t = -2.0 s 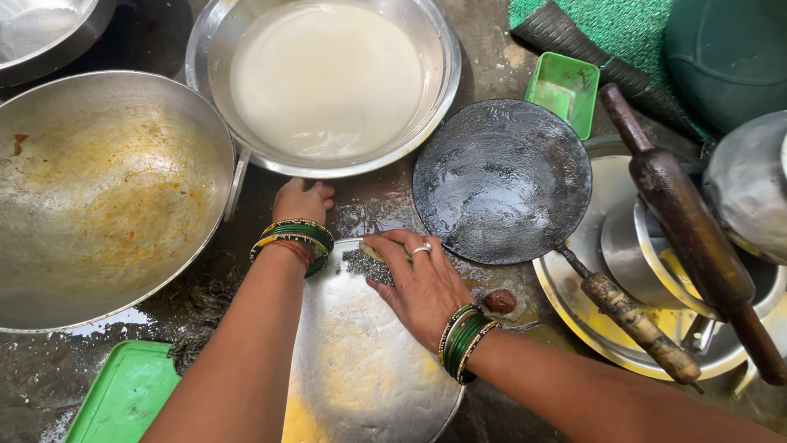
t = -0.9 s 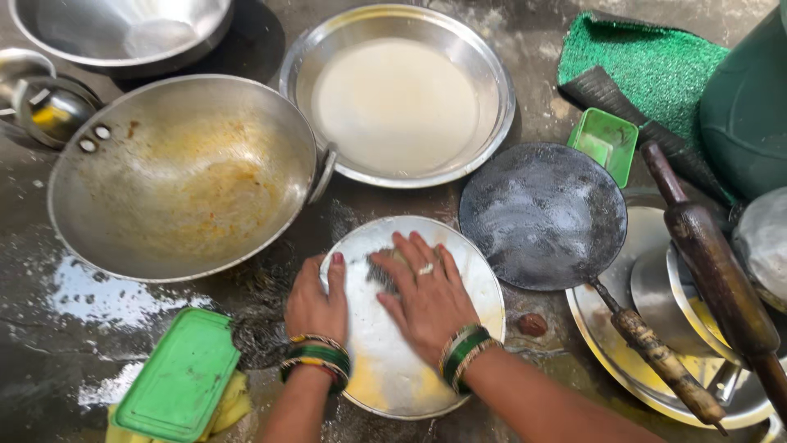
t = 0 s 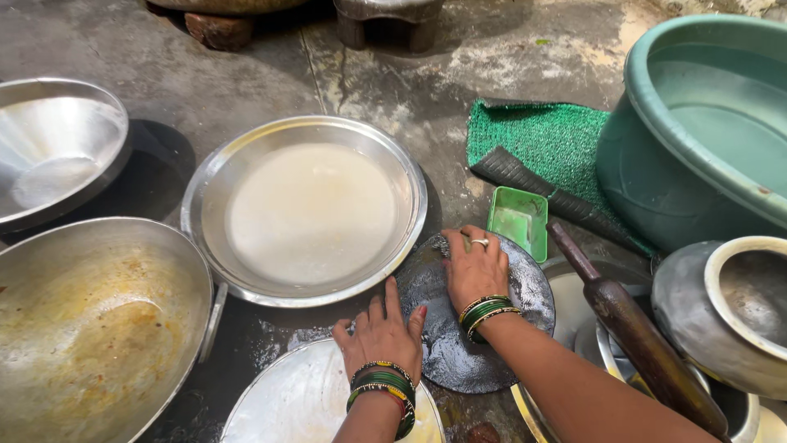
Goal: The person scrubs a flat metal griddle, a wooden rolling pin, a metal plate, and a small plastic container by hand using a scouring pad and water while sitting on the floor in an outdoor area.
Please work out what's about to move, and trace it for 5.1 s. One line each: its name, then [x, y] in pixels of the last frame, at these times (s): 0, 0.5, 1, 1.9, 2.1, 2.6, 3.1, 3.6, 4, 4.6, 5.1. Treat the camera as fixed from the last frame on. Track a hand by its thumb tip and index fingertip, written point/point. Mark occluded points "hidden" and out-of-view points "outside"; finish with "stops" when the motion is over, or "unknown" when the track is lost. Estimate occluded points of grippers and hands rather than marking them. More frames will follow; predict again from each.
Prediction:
round metal-topped rolling board with grey legs: [330, 421] [330, 421] [330, 421] [330, 421] [330, 421] [330, 421] [330, 421] [330, 421] [330, 421] [330, 421] outside
steel wool scrubber with scouring pad: [445, 247] [434, 217] [514, 191] [523, 188] [509, 215] [472, 205] [465, 213] [477, 226] [479, 229] [429, 271] outside
small green plastic soap container: [518, 223] [518, 223] [500, 206] [502, 216] [512, 214] [485, 214] [483, 218] [497, 227] [498, 229] [486, 229] [486, 229]
left hand: [421, 312]/[386, 283] [419, 320]/[391, 268] [421, 311]/[402, 275] [420, 302]/[404, 273] [422, 302]/[406, 274] [409, 330]/[392, 302] [415, 326]/[394, 300] [417, 320]/[396, 295] [418, 315]/[396, 297] [364, 342]/[353, 316] [230, 442]/[200, 430]
right hand: [450, 262]/[448, 235] [434, 239]/[437, 219] [510, 202]/[517, 179] [523, 196]/[521, 180] [509, 213]/[508, 206] [469, 218]/[462, 196] [453, 216]/[452, 212] [460, 245]/[486, 221] [462, 247]/[489, 228] [433, 228]/[418, 251] outside

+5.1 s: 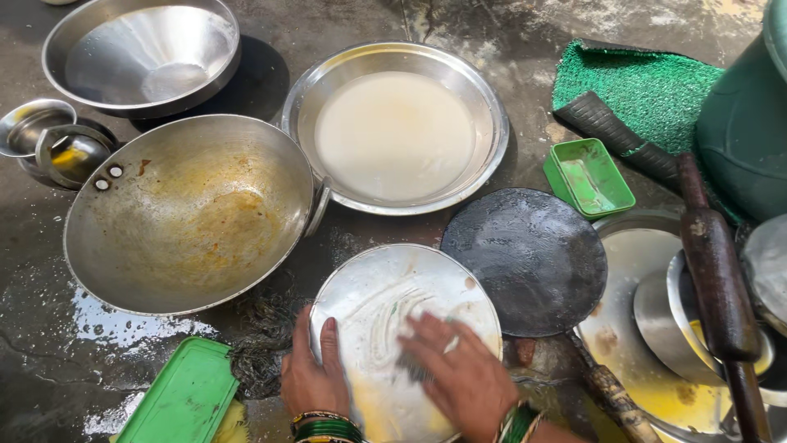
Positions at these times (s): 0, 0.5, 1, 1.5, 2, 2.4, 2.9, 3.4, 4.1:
round metal-topped rolling board with grey legs: [406, 342] [393, 343] [388, 349] [390, 343] [392, 340] [396, 342] [396, 343] [396, 347] [393, 341]
steel wool scrubber with scouring pad: [416, 357] [414, 362] [405, 369] [381, 377] [367, 379] [321, 313] [339, 280] [362, 264] [325, 352]
left hand: [330, 323]/[302, 311] [305, 327]/[312, 310] [299, 327]/[317, 311] [279, 331]/[316, 330] [274, 334]/[321, 332] [279, 330]/[323, 342] [274, 334]/[303, 340] [282, 327]/[318, 359] [261, 335]/[314, 334]
right hand: [419, 396]/[391, 353] [415, 388]/[394, 344] [403, 402]/[383, 353] [376, 401]/[354, 360] [361, 404]/[341, 363] [314, 345]/[301, 309] [327, 307]/[321, 272] [350, 286]/[348, 253] [316, 396]/[298, 356]

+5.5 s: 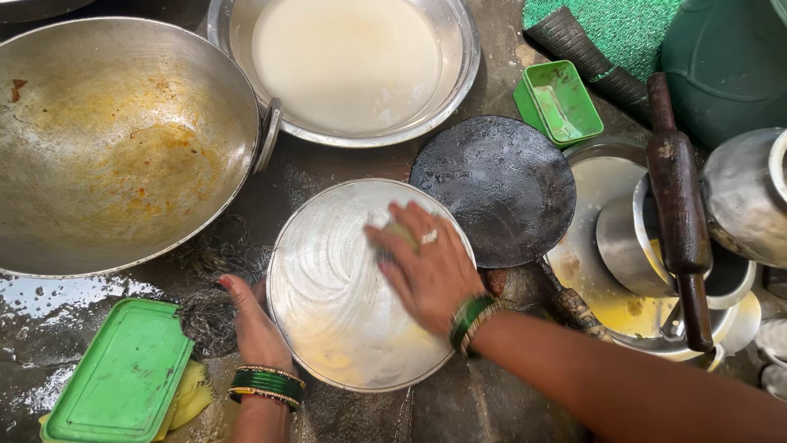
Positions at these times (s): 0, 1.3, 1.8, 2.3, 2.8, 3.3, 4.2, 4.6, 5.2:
round metal-topped rolling board with grey legs: [371, 285] [383, 289] [374, 289] [381, 287] [369, 286] [378, 296] [400, 346] [273, 402] outside
steel wool scrubber with scouring pad: [391, 239] [304, 232] [295, 300] [339, 334] [391, 269] [386, 202] [429, 294] [267, 372] [218, 398]
left hand: [219, 279]/[275, 276] [230, 280]/[287, 281] [223, 286]/[270, 284] [238, 274]/[283, 278] [258, 270]/[279, 269] [278, 275]/[286, 279] [405, 205]/[337, 197] [220, 344]/[210, 304] [91, 435]/[156, 323]
right hand: [381, 265]/[370, 228] [292, 264]/[279, 229] [292, 343]/[272, 301] [338, 370]/[317, 324] [378, 294]/[368, 252] [363, 225]/[366, 185] [406, 340]/[426, 299] [267, 409]/[283, 327] outside/[186, 402]

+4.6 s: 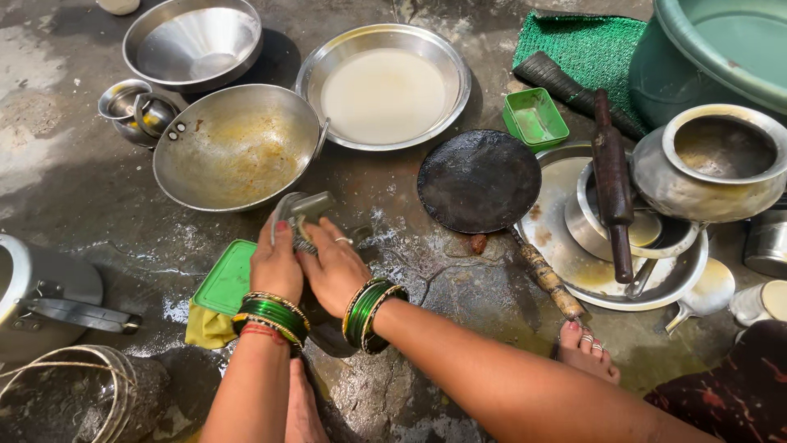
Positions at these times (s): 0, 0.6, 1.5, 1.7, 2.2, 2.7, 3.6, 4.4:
round metal-topped rolling board with grey legs: [310, 273] [305, 272] [324, 266] [322, 263] [332, 262] [363, 268] [351, 273] [357, 267]
steel wool scrubber with scouring pad: [304, 234] [281, 228] [311, 207] [327, 257] [328, 221] [368, 180] [370, 192] [363, 196]
left hand: [284, 227]/[281, 219] [237, 223]/[258, 204] [275, 200]/[289, 191] [276, 197]/[294, 190] [291, 204]/[298, 193] [350, 233]/[341, 214] [330, 205]/[328, 214] [333, 218]/[324, 212]
right hand: [302, 248]/[312, 217] [273, 247]/[268, 226] [304, 219]/[311, 208] [321, 270]/[318, 256] [323, 231]/[325, 216] [364, 168]/[382, 178] [348, 200]/[381, 190] [352, 201]/[358, 199]

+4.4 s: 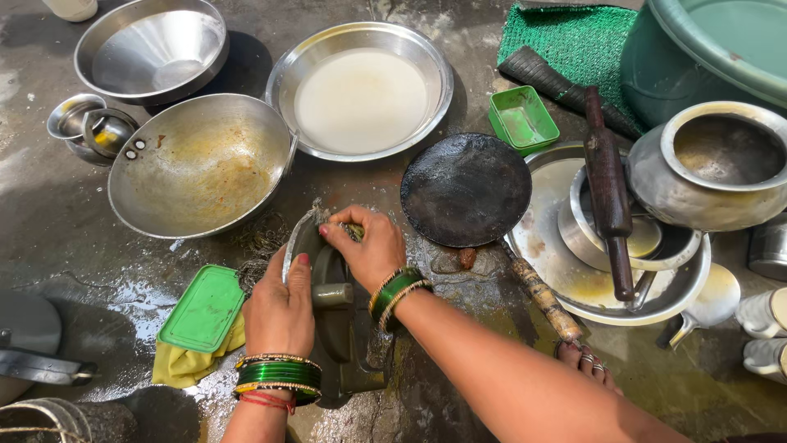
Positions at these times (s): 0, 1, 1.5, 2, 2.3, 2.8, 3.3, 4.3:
round metal-topped rolling board with grey legs: [330, 308] [325, 332] [327, 334] [316, 333] [333, 338] [349, 339] [309, 322] [340, 320]
steel wool scrubber with scouring pad: [334, 225] [330, 266] [325, 252] [321, 240] [326, 238] [366, 244] [314, 288] [340, 258]
left hand: [299, 256]/[291, 246] [293, 255]/[291, 248] [296, 261]/[291, 248] [286, 273]/[278, 253] [310, 283]/[291, 256] [351, 328]/[323, 277] [275, 266]/[265, 269] [304, 256]/[298, 253]
right hand: [321, 233]/[329, 228] [321, 275]/[326, 262] [314, 265]/[322, 256] [307, 251]/[322, 239] [349, 269]/[321, 223] [378, 291]/[371, 249] [310, 301]/[294, 269] [325, 273]/[332, 263]

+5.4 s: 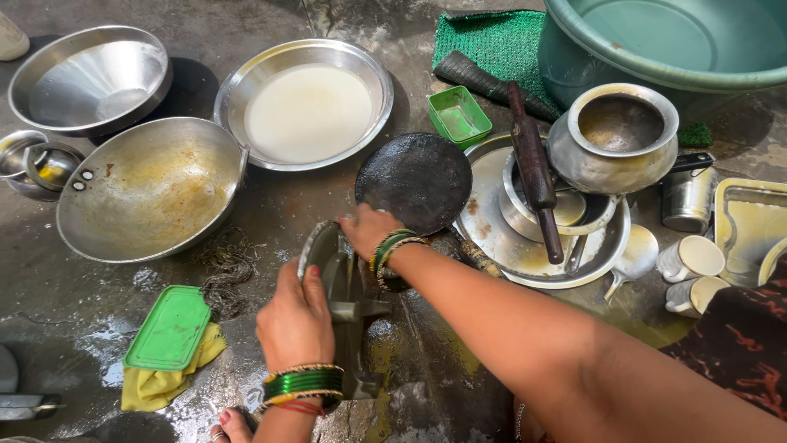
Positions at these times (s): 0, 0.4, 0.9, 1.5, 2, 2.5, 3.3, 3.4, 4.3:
round metal-topped rolling board with grey legs: [337, 314] [310, 287] [307, 267] [308, 243] [311, 237] [309, 241] [300, 243] stops
steel wool scrubber with scouring pad: [347, 224] [322, 202] [297, 225] [291, 189] [316, 191] [319, 206] [334, 203] [333, 212] [333, 214]
left hand: [310, 271]/[299, 262] [304, 296]/[285, 278] [295, 249]/[263, 251] [275, 195]/[259, 190] [338, 204]/[285, 184] [316, 204]/[278, 199] [299, 217]/[275, 205] [299, 216]/[276, 205] [294, 216]/[266, 204]
right hand: [337, 218]/[359, 215] [305, 209]/[323, 203] [296, 222]/[298, 215] [316, 213]/[299, 186] [332, 202]/[322, 184] [319, 218]/[321, 205] [328, 206]/[329, 195] [333, 219]/[330, 205] [335, 228]/[332, 210]

